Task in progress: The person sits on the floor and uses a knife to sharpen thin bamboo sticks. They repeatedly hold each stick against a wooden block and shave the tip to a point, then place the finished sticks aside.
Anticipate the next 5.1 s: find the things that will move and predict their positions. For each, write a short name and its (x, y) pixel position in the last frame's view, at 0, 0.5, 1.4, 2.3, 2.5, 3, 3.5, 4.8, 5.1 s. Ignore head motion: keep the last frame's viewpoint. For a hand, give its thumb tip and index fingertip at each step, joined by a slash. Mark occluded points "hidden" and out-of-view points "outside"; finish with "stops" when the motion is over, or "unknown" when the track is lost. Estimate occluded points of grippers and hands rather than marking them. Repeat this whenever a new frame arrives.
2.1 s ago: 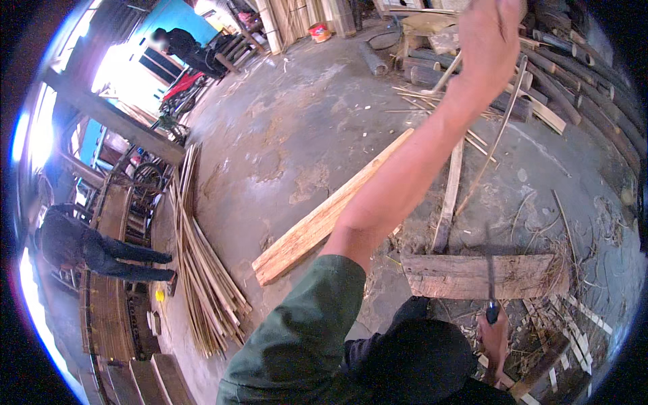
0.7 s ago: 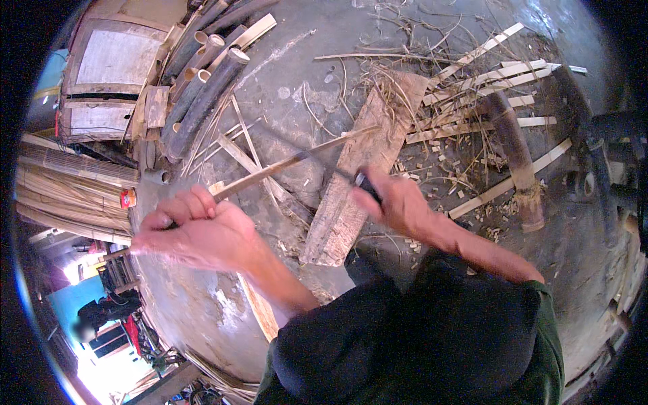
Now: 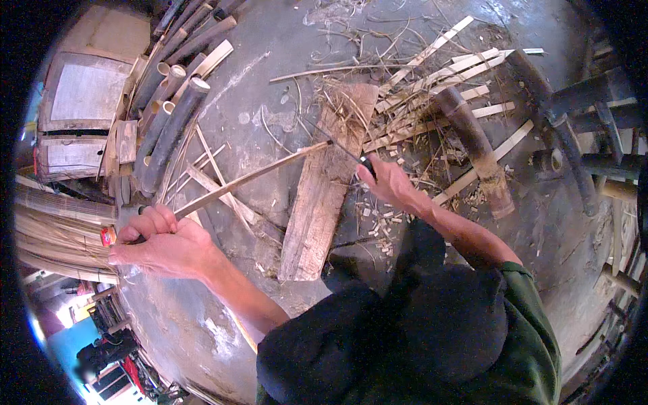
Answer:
long knife with black handle: (342, 149) (245, 194) (320, 170) (344, 153) (321, 162) (328, 146) (226, 193) (306, 174) (266, 163)
thin bamboo stick: (243, 180) (229, 199) (244, 173) (236, 177) (241, 181) (234, 183) (238, 184) (234, 178) (234, 170)
left hand: (103, 255)/(140, 234) (113, 266)/(154, 245) (104, 238)/(145, 231) (113, 251)/(146, 234) (118, 249)/(155, 236) (115, 246)/(154, 235) (120, 259)/(160, 236) (116, 237)/(148, 221) (109, 234)/(147, 224)
right hand: (359, 168)/(370, 164) (304, 224)/(304, 197) (338, 181)/(347, 170) (353, 173)/(364, 167) (338, 184)/(348, 173) (355, 166)/(367, 164) (304, 215)/(305, 187) (326, 188)/(336, 173) (325, 186)/(333, 171)

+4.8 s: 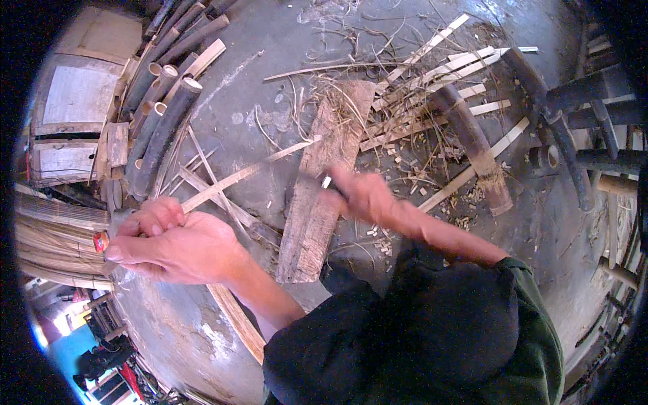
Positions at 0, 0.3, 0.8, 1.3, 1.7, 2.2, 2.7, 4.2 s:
long knife with black handle: (304, 175) (263, 164) (337, 140) (341, 138) (344, 147) (243, 195) (291, 159) (294, 153)
left hand: (107, 245)/(142, 226) (100, 241)/(140, 230) (100, 239)/(139, 228) (111, 255)/(151, 233) (113, 277)/(138, 225) (120, 291)/(159, 255) (108, 279)/(150, 249) (111, 232)/(140, 214)
right hand: (325, 189)/(335, 173) (325, 187)/(332, 172) (347, 162)/(358, 156) (355, 160)/(367, 159) (359, 173)/(367, 167) (318, 213)/(321, 191) (329, 189)/(338, 174) (335, 172)/(345, 162)

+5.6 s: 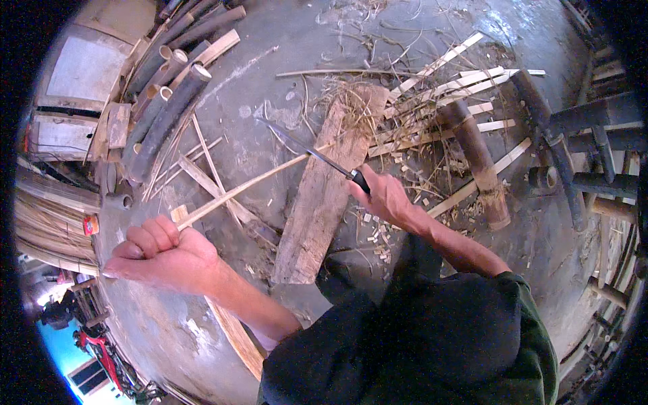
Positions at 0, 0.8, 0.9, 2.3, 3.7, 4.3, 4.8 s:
long knife with black handle: (319, 155) (343, 165) (357, 164) (321, 150) (319, 195) (313, 209) (318, 180)
thin bamboo stick: (238, 189) (237, 191) (241, 189) (305, 201) (312, 212) (308, 200) (313, 212)
left hand: (103, 264)/(141, 254) (108, 262)/(148, 250) (109, 262)/(149, 251) (312, 232)/(316, 211) (322, 233)/(319, 212) (305, 226)/(307, 205) (315, 240)/(315, 220)
right hand: (351, 186)/(363, 176) (363, 177)/(374, 173) (365, 175)/(376, 172) (359, 151)/(365, 139) (361, 199)/(364, 187) (363, 201)/(366, 189) (364, 180)/(369, 169)

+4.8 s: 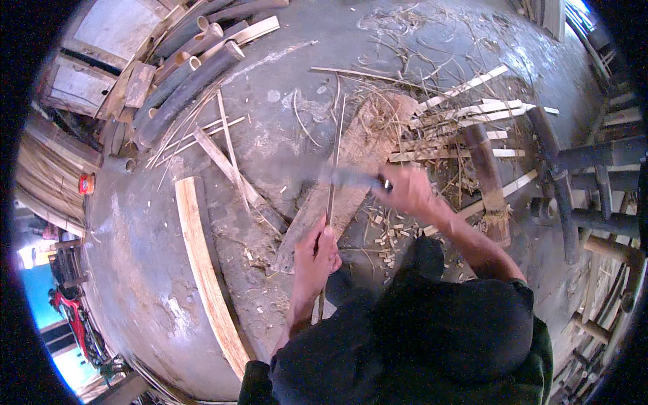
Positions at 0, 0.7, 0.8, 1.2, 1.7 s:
long knife with black handle: (336, 176) (319, 201) (320, 193) (373, 150) (330, 170)
thin bamboo stick: (330, 205) (324, 188) (322, 206) (319, 193) (319, 203)
left hand: (328, 232)/(330, 213) (319, 228)/(327, 211) (320, 233)/(328, 217) (313, 241)/(322, 223) (320, 241)/(327, 224)
right hand: (381, 182)/(387, 173) (372, 198)/(377, 189) (373, 191)/(378, 182) (387, 168)/(397, 163) (374, 172)/(381, 166)

